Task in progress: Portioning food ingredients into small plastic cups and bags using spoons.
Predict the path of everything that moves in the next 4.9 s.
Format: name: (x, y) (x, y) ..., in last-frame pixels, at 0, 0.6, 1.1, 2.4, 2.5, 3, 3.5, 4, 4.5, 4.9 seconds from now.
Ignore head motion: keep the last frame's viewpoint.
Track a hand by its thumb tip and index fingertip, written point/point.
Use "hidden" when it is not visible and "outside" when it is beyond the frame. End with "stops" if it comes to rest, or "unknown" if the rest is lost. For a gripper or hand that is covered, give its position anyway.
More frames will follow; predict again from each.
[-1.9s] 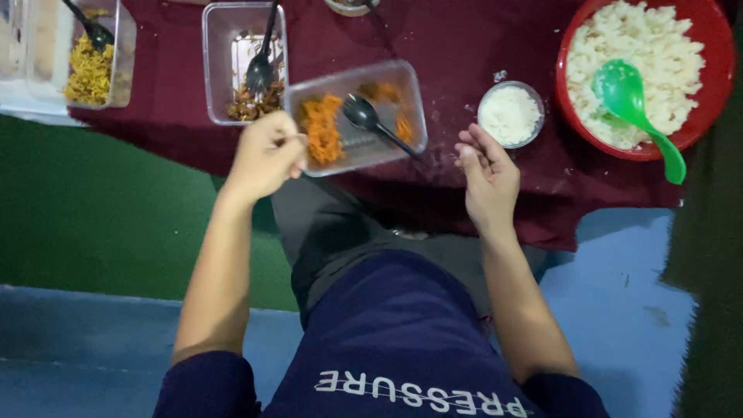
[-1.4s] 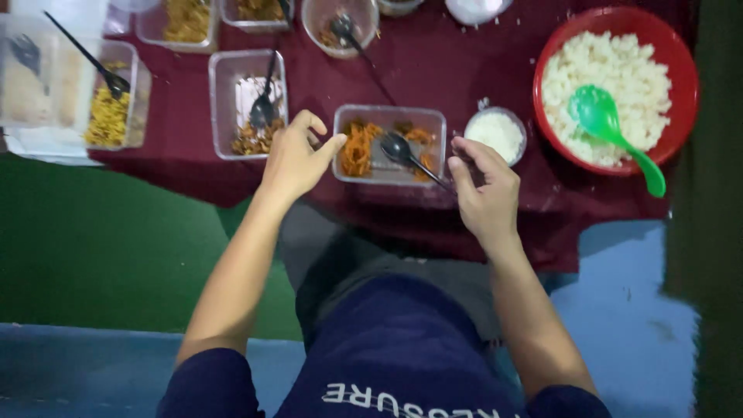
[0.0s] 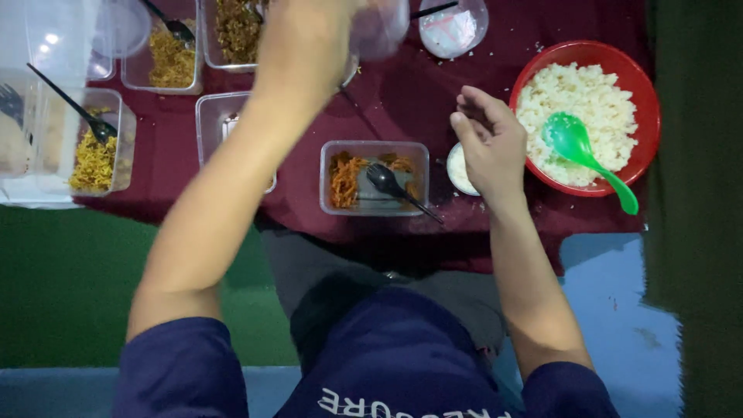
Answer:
tall clear plastic tub of small bags: (377, 26) (427, 55) (437, 64) (407, 101) stops
small clear zip bag: hidden hidden hidden (458, 143) (427, 172) (412, 210) (400, 241) (379, 219) (390, 239) (381, 256)
left hand: (343, 44)/(383, 22) (440, 90)/(422, 65) (450, 33)/(455, 23) (437, 132)/(419, 114) (435, 190)/(417, 167) (402, 240)/(398, 236) (390, 237)/(391, 233) (393, 246)/(385, 241) (385, 248)/(393, 249) (375, 259)/(376, 268)
right hand: (457, 115)/(464, 89) (447, 102)/(458, 57) (418, 92)/(477, 35) (466, 151)/(472, 145) (435, 179)/(446, 177) (435, 197)/(429, 198) (411, 234)/(418, 225) (387, 237)/(389, 231) (399, 242)/(396, 238) (404, 235)/(400, 227)

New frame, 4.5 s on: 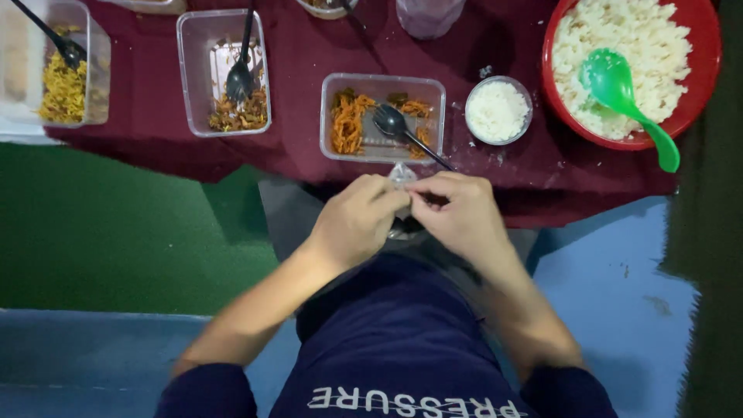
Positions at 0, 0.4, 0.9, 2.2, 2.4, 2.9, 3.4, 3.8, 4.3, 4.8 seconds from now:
black plastic spork: (410, 136) (410, 136) (423, 134) (424, 139) (424, 139) (434, 130) (422, 143) (439, 134) (483, 126) (435, 138)
small clear zip bag: (402, 189) (392, 206) (321, 121) (411, 134) (363, 107) (354, 100) (354, 102) (351, 100) (378, 102) (366, 110)
left hand: (395, 199)/(405, 201) (386, 209)/(386, 220) (325, 131)/(330, 125) (394, 133)/(389, 145) (358, 116)/(357, 113) (342, 111)/(347, 104) (348, 112)/(351, 105) (347, 108)/(352, 103) (378, 107)/(371, 109) (361, 122)/(360, 119)
right hand: (411, 193)/(409, 189) (419, 184)/(415, 176) (422, 168)/(427, 157) (426, 123)/(430, 120) (461, 154)/(476, 139) (453, 127)/(460, 109) (456, 128)/(443, 123) (483, 128)/(469, 122) (529, 126)/(516, 119) (467, 127)/(455, 121)

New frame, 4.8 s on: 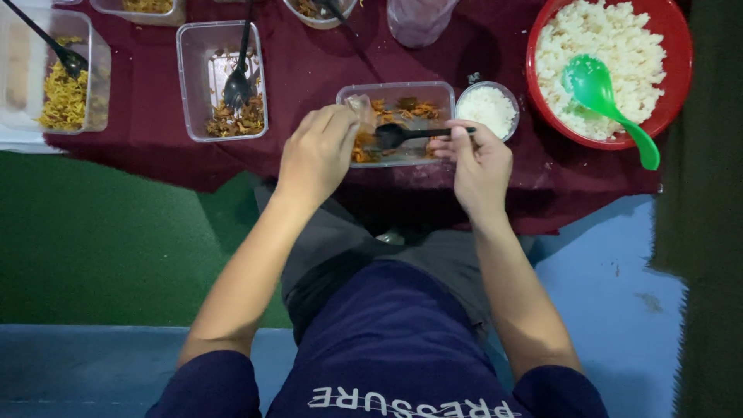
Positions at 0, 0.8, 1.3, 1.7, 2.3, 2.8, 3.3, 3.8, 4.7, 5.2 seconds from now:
black plastic spork: (423, 134) (444, 134) (445, 126) (419, 139) (421, 143) (420, 143) (419, 144) (472, 123) (431, 133) (448, 126)
small clear zip bag: (359, 113) (350, 96) (380, 114) (384, 114) (360, 116) (358, 116) (356, 114) (385, 113) (392, 114) (360, 124)
left hand: (354, 124)/(353, 122) (352, 105)/(351, 103) (379, 120)/(381, 127) (371, 123)/(378, 128) (357, 130)/(356, 129) (358, 132)/(357, 129) (354, 125)/(354, 124) (378, 122)/(375, 122) (384, 120)/(381, 129) (344, 130)/(346, 133)
right hand: (456, 128)/(443, 123) (497, 132)/(485, 127) (481, 119)/(471, 115) (451, 135)/(446, 127) (445, 140)/(441, 134) (464, 128)/(454, 132) (469, 139)/(456, 134) (535, 124)/(521, 119) (470, 140)/(467, 134) (490, 122)/(479, 121)

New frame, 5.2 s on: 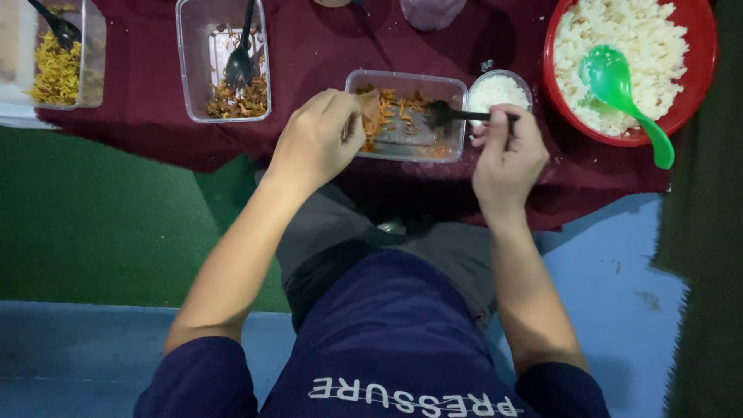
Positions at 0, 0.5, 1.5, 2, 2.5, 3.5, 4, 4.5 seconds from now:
black plastic spork: (468, 115) (432, 125) (493, 113) (472, 104) (463, 117) (446, 108) (429, 105) (431, 115)
small clear zip bag: (368, 109) (359, 104) (396, 100) (402, 103) (398, 103) (362, 110) (357, 108) (361, 115)
left hand: (351, 115)/(353, 118) (351, 118)/(358, 114) (387, 105)/(382, 113) (392, 109)/(391, 119) (395, 109)/(391, 120) (352, 117)/(357, 113) stops
right hand: (504, 112)/(492, 111) (469, 117)/(456, 117) (549, 116)/(534, 113) (510, 112)/(503, 110) (495, 124)/(485, 121) (479, 117)/(468, 114) (458, 111)/(448, 106) (475, 111)/(462, 107)

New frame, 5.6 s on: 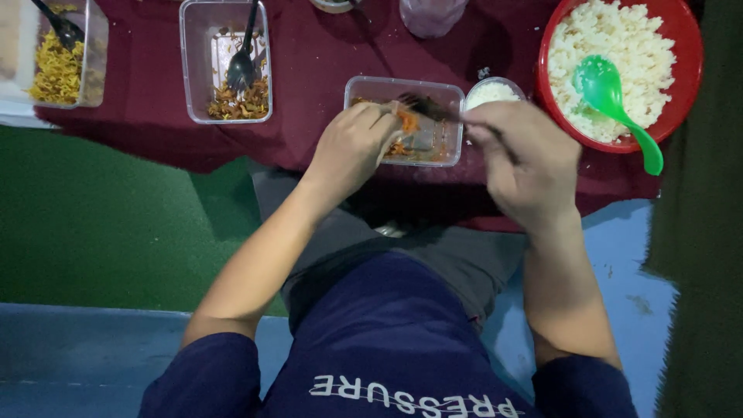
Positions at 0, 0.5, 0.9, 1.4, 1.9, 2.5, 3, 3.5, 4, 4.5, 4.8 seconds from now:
black plastic spork: (449, 115) (475, 123) (453, 125) (432, 120) (453, 137) (449, 133) (458, 118) (465, 119) (444, 144) (434, 141) (428, 138)
small clear zip bag: (401, 118) (399, 115) (397, 114) (399, 122) (369, 106) (373, 103) (396, 113) (400, 116) (395, 107) (421, 138) (429, 150)
left hand: (398, 129)/(392, 125) (396, 125)/(391, 125) (399, 121)/(395, 127) (402, 124)/(401, 126) (359, 114)/(354, 111) (368, 112)/(366, 112) (390, 120)/(388, 126) (389, 118)/(389, 128) (386, 99)/(382, 106) (403, 106)/(410, 123) (418, 146)/(423, 145)
right hand: (462, 121)/(460, 117) (533, 115)/(513, 119) (481, 124)/(473, 124) (448, 120)/(441, 116) (485, 122)/(477, 127) (497, 125)/(483, 125) (497, 120)/(486, 121) (502, 122)/(492, 122) (485, 145)/(501, 132) (433, 130)/(431, 127) (432, 136)/(430, 130)

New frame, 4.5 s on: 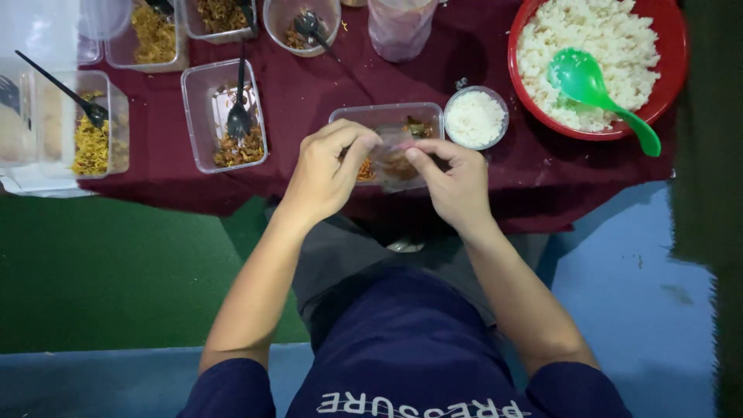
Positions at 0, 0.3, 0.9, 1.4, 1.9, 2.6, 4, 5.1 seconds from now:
small clear zip bag: (395, 159) (405, 168) (400, 172) (402, 189) (369, 175) (293, 123) (286, 115) (286, 115)
left hand: (369, 134)/(380, 148) (392, 167)/(397, 165) (399, 169)/(401, 145) (395, 184)/(396, 180) (358, 178)/(356, 173) (283, 108)/(271, 90) (271, 150)/(268, 143) (346, 85)/(338, 66)
right hand: (409, 149)/(406, 146) (409, 154)/(406, 148) (412, 168)/(411, 162) (401, 178)/(404, 179) (383, 191)/(397, 166) (406, 172)/(395, 177) (440, 27)/(445, 11) outside

